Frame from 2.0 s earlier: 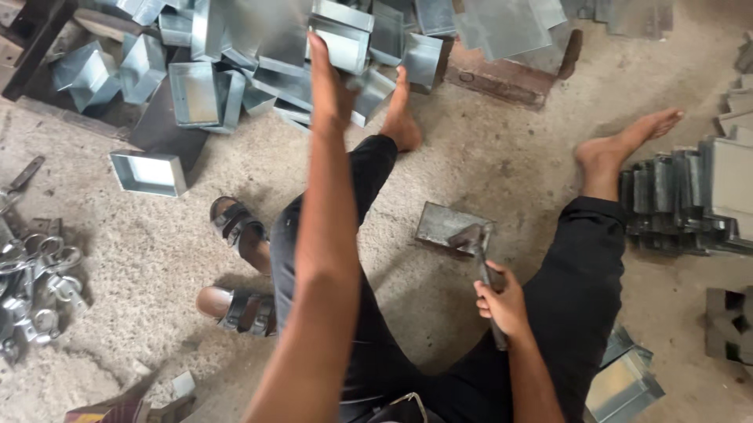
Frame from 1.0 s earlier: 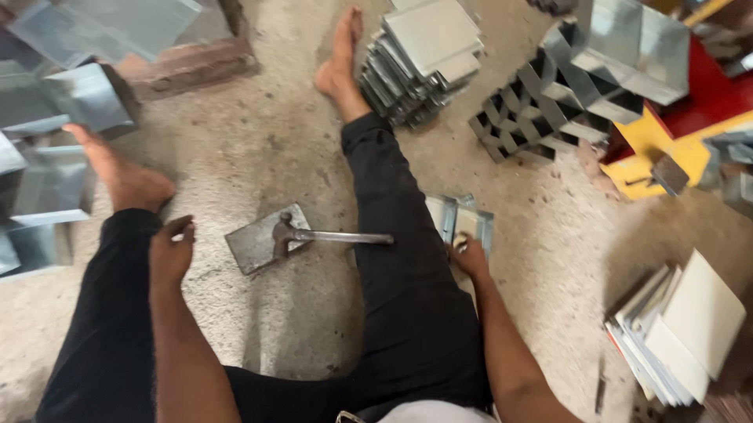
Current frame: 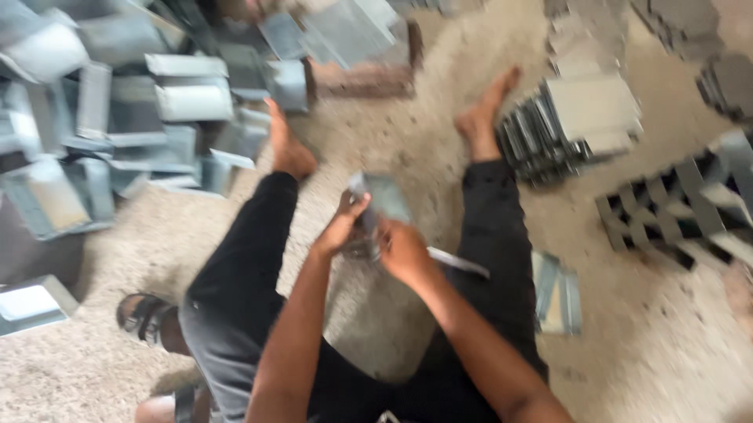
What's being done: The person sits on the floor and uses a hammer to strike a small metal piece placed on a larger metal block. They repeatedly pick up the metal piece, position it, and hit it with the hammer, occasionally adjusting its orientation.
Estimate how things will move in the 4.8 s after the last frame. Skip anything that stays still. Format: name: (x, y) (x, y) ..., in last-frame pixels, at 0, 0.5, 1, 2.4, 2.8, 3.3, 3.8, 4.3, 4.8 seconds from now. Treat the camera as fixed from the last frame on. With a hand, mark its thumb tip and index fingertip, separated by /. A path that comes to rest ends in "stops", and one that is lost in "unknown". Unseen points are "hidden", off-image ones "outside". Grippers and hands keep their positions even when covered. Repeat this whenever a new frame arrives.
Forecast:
ball-peen hammer: (438, 255) (413, 245) (412, 235) (399, 249) (431, 226) (412, 229) (409, 232) (424, 242) (376, 229)
folded sheet-metal tray: (376, 209) (349, 239) (367, 247) (367, 244) (353, 219) (352, 224) (353, 226) (353, 226) (390, 207)
left hand: (366, 199)/(353, 190) (331, 221)/(330, 206) (360, 233)/(367, 213) (358, 228)/(373, 210) (366, 212)/(373, 195) (368, 220)/(368, 207) (370, 218)/(369, 210) (371, 215)/(371, 207) (375, 223)/(366, 206)
right hand: (381, 234)/(383, 227) (419, 248)/(424, 240) (410, 244)/(416, 233) (404, 256)/(411, 237) (429, 242)/(445, 213) (413, 246)/(421, 218) (414, 250)/(421, 224) (424, 257)/(436, 230) (387, 256)/(394, 219)

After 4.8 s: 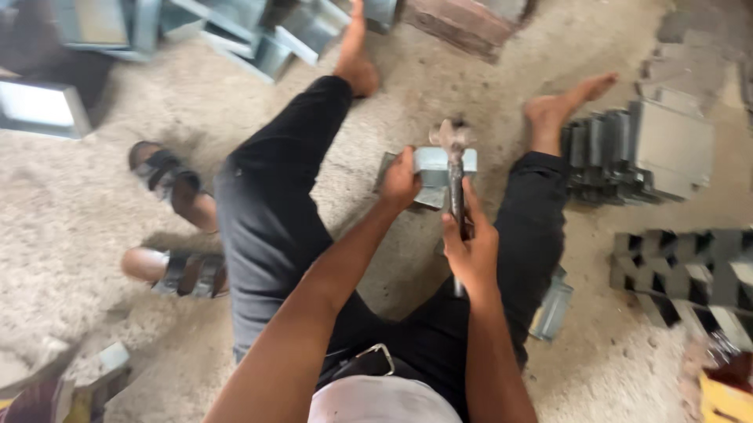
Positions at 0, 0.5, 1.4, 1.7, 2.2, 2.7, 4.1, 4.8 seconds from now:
ball-peen hammer: (455, 188) (472, 199) (456, 217) (493, 186) (479, 196) (460, 222) (555, 221) (466, 241)
folded sheet-metal tray: (442, 165) (398, 174) (385, 161) (397, 146) (393, 150) (396, 169) (429, 167) (428, 167)
left hand: (412, 174)/(410, 154) (382, 167)/(377, 142) (406, 188)/(417, 169) (409, 182)/(407, 175) (424, 166)/(415, 165) (426, 160)/(415, 167) (398, 152)/(402, 170) (430, 177)/(423, 179)
right hand: (444, 217)/(463, 183) (458, 216)/(476, 192) (444, 223)/(461, 203) (470, 219)/(495, 200) (465, 227)/(496, 199) (457, 240)/(473, 221) (527, 262)/(552, 243) (464, 249)/(472, 236)

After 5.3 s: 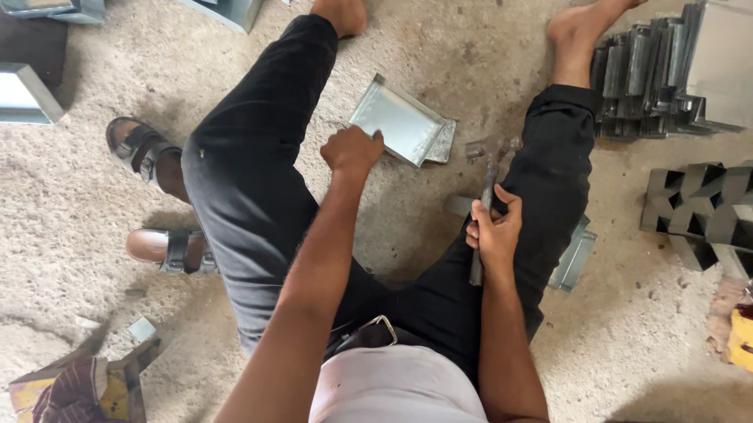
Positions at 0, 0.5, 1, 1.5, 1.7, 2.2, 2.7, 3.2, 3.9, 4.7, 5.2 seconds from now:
ball-peen hammer: (487, 197) (466, 182) (464, 159) (597, 133) (489, 143) (489, 185) (430, 148) (440, 148) (437, 145) (488, 156) (494, 170)
folded sheet-metal tray: (397, 121) (402, 141) (404, 143) (402, 114) (400, 113) (443, 92) (451, 109) (451, 119) (454, 112) (434, 119) (421, 126)
left hand: (380, 129)/(362, 141) (393, 118)/(418, 101) (397, 116)/(421, 106) (424, 113)/(427, 102) (422, 112)/(424, 105) (414, 112)/(412, 86) (421, 127)/(415, 106) (422, 127)/(417, 109) (427, 126)/(420, 106) (432, 117)/(437, 98) (436, 123)/(438, 117)
right hand: (475, 203)/(495, 189) (459, 217)/(477, 194) (450, 172)/(467, 154) (534, 178)/(571, 169) (472, 171)/(490, 155) (473, 217)/(497, 195) (442, 172)/(457, 145) (451, 176)/(467, 154) (442, 180)/(454, 161) (478, 192)/(496, 174) (489, 184)/(504, 172)

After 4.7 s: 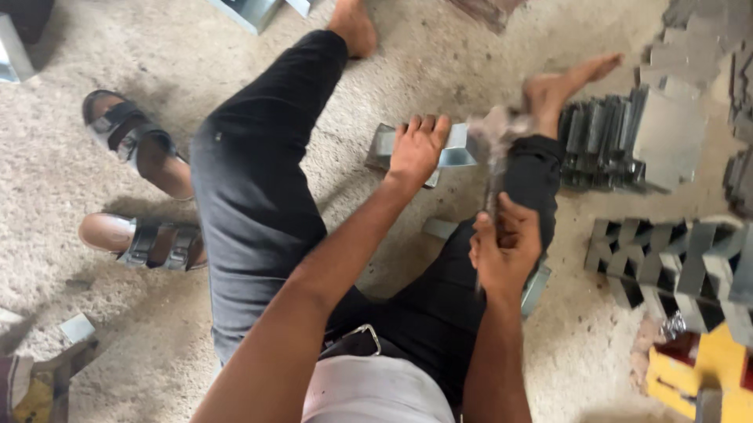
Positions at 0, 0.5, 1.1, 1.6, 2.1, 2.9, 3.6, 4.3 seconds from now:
ball-peen hammer: (494, 182) (489, 196) (484, 195) (475, 205) (469, 199) (510, 216) (461, 241) (516, 218)
folded sheet-metal tray: (433, 145) (419, 149) (417, 147) (401, 147) (406, 126) (407, 143) (457, 130) (442, 143)
left hand: (432, 142)/(438, 126) (433, 148)/(435, 143) (432, 148)/(433, 143) (406, 128)/(417, 109) (423, 168)/(415, 152) (436, 137)/(421, 141) (426, 120)/(422, 128) (408, 136)/(407, 136)
right hand: (483, 213)/(499, 199) (484, 208)/(498, 199) (470, 213)/(482, 205) (466, 215)/(477, 207) (458, 220)/(477, 201) (486, 240)/(511, 229) (453, 265)/(471, 243) (507, 247)/(524, 231)

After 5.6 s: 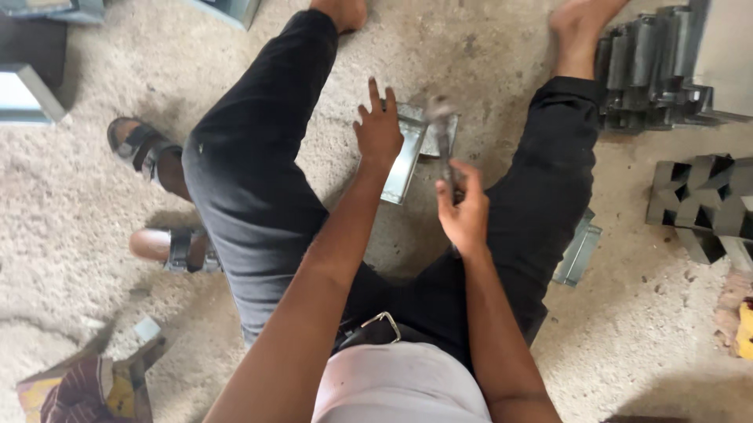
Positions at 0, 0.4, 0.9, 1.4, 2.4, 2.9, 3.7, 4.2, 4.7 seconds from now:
ball-peen hammer: (446, 165) (465, 164) (466, 159) (460, 164) (463, 162) (510, 159) (442, 149) (452, 146) (442, 151)
folded sheet-metal tray: (397, 159) (400, 151) (401, 153) (394, 151) (393, 132) (441, 114) (453, 110) stops
left hand: (385, 126)/(385, 87) (387, 118)/(385, 84) (388, 120)/(387, 85) (382, 110)/(367, 90) (375, 93)/(372, 95) (409, 120)/(408, 96) (417, 119)/(413, 96) stops
right hand: (440, 181)/(456, 163) (455, 183)/(472, 164) (457, 176)/(468, 162) (455, 173)/(464, 162) (454, 172)/(466, 161) (484, 189)/(510, 174) (441, 178)/(455, 156) stops

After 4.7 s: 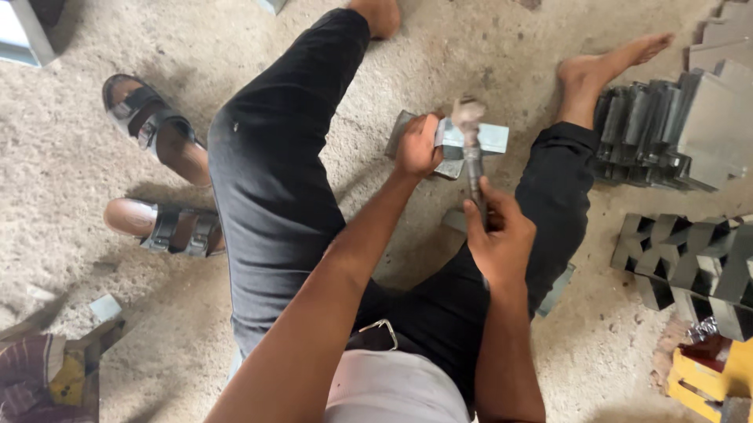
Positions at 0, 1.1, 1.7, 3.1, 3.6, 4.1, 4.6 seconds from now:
ball-peen hammer: (473, 170) (553, 170) (491, 176) (474, 181) (454, 195) stops
folded sheet-metal tray: (472, 139) (421, 128) (418, 132) (407, 58) hidden hidden hidden
folded sheet-metal tray: (554, 287) (554, 287) (554, 287) (554, 287) (554, 287) (543, 263) (634, 195)
left hand: (439, 141)/(439, 118) (437, 127)/(442, 115) (428, 128)/(438, 112) (356, 64)/(341, 40) (356, 65)/(332, 35) (375, 75)/(373, 62) (403, 84)/(397, 71)
right hand: (468, 200)/(484, 182) (525, 209)/(548, 198) (486, 192)/(499, 181) (472, 191)/(481, 171) (466, 231)/(470, 209) (520, 255)/(563, 252) (595, 195)/(659, 199)

